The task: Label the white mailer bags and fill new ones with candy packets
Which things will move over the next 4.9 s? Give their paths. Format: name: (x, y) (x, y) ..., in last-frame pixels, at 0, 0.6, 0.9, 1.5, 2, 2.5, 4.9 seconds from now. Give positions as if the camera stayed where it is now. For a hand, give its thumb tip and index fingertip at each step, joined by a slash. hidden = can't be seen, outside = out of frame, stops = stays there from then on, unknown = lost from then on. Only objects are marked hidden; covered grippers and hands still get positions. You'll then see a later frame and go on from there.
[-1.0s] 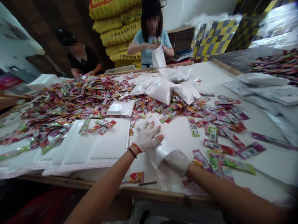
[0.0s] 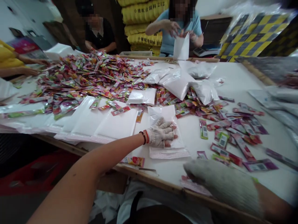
white bubble mailer: (164, 131) (164, 129) (164, 129) (167, 121) outside outside hidden
adhesive backing strip: (191, 182) (176, 195) (181, 203) hidden hidden hidden hidden
left hand: (170, 145)/(177, 136) (170, 144)/(177, 136) (162, 157)/(159, 149) (152, 135)/(149, 134) (168, 110)/(169, 109) (177, 104)/(175, 100) (162, 132)/(164, 130)
right hand: (191, 172)/(184, 171) (188, 175)/(183, 179) (187, 153)/(179, 153) unknown

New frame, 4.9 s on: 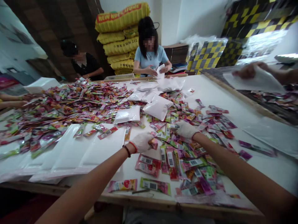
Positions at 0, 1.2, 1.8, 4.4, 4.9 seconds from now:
bunch of candy packets: (153, 143) hidden (195, 130) (185, 131) (182, 149)
right hand: (176, 131)/(176, 129) (198, 141)/(195, 137) (209, 145)/(204, 141) (225, 160)/(220, 155) unknown

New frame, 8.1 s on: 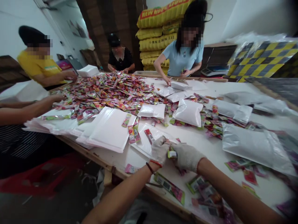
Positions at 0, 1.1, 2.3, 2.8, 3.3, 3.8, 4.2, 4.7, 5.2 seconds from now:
white bubble mailer: (148, 141) (146, 142) (182, 110) (158, 140) (166, 152) (177, 147) (178, 147) (177, 144) (176, 138)
adhesive backing strip: hidden hidden hidden hidden hidden (171, 175) (184, 205) hidden hidden
right hand: (173, 156)/(171, 151) (180, 142)/(179, 143) (206, 87)/(217, 95) (180, 161)/(177, 160) unknown

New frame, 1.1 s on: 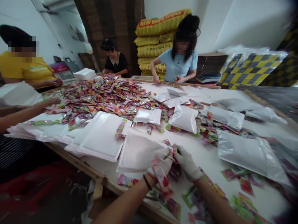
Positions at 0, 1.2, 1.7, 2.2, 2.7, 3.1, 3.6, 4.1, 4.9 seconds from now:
white bubble mailer: (140, 152) (178, 120) (154, 149) (162, 161) (173, 155) (175, 155) (173, 152) (172, 145) (295, 126)
small filled white mailer: (148, 116) (148, 116) (148, 116) (148, 116) (148, 116) (148, 116) (148, 116) (148, 116) (153, 108)
adhesive backing strip: hidden hidden hidden hidden (167, 186) (180, 223) hidden hidden hidden
left hand: (173, 150)/(174, 156) (172, 89)/(168, 92) (178, 164)/(176, 166) (167, 151)/(169, 142) (186, 165)/(187, 153) (186, 171)/(188, 153) (163, 181)/(163, 179) (159, 153)/(156, 154) (147, 114)/(147, 109)
right hand: (176, 150)/(175, 151) (202, 97)/(213, 105) (176, 171)/(173, 170) unknown

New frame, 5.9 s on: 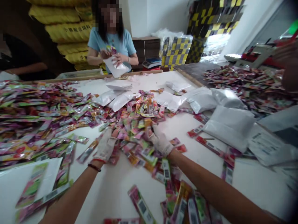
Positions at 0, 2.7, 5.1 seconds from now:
handful of candy packets: (135, 134) (122, 156) (127, 141)
left hand: (114, 130)/(117, 125) (89, 180)/(97, 164) (97, 138)/(98, 138)
right hand: (153, 126)/(152, 120) (146, 156)/(142, 150) (153, 136)/(151, 129)

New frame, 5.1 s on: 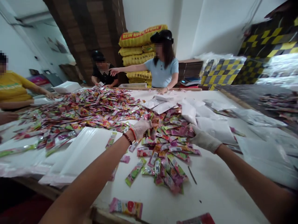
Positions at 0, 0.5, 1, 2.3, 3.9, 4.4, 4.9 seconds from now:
handful of candy packets: (170, 134) (178, 140) (197, 140) (190, 140) (190, 147) (183, 157) (182, 158)
left hand: (159, 122)/(156, 123) (148, 138)/(150, 135) (148, 137)/(148, 135) (183, 141)/(183, 136) unknown
right hand: (189, 139)/(187, 133) (186, 147)/(187, 146) (198, 149)/(200, 146) (195, 150)/(193, 145) (192, 151)/(192, 147) (176, 166)/(177, 156) (180, 158)/(175, 158)

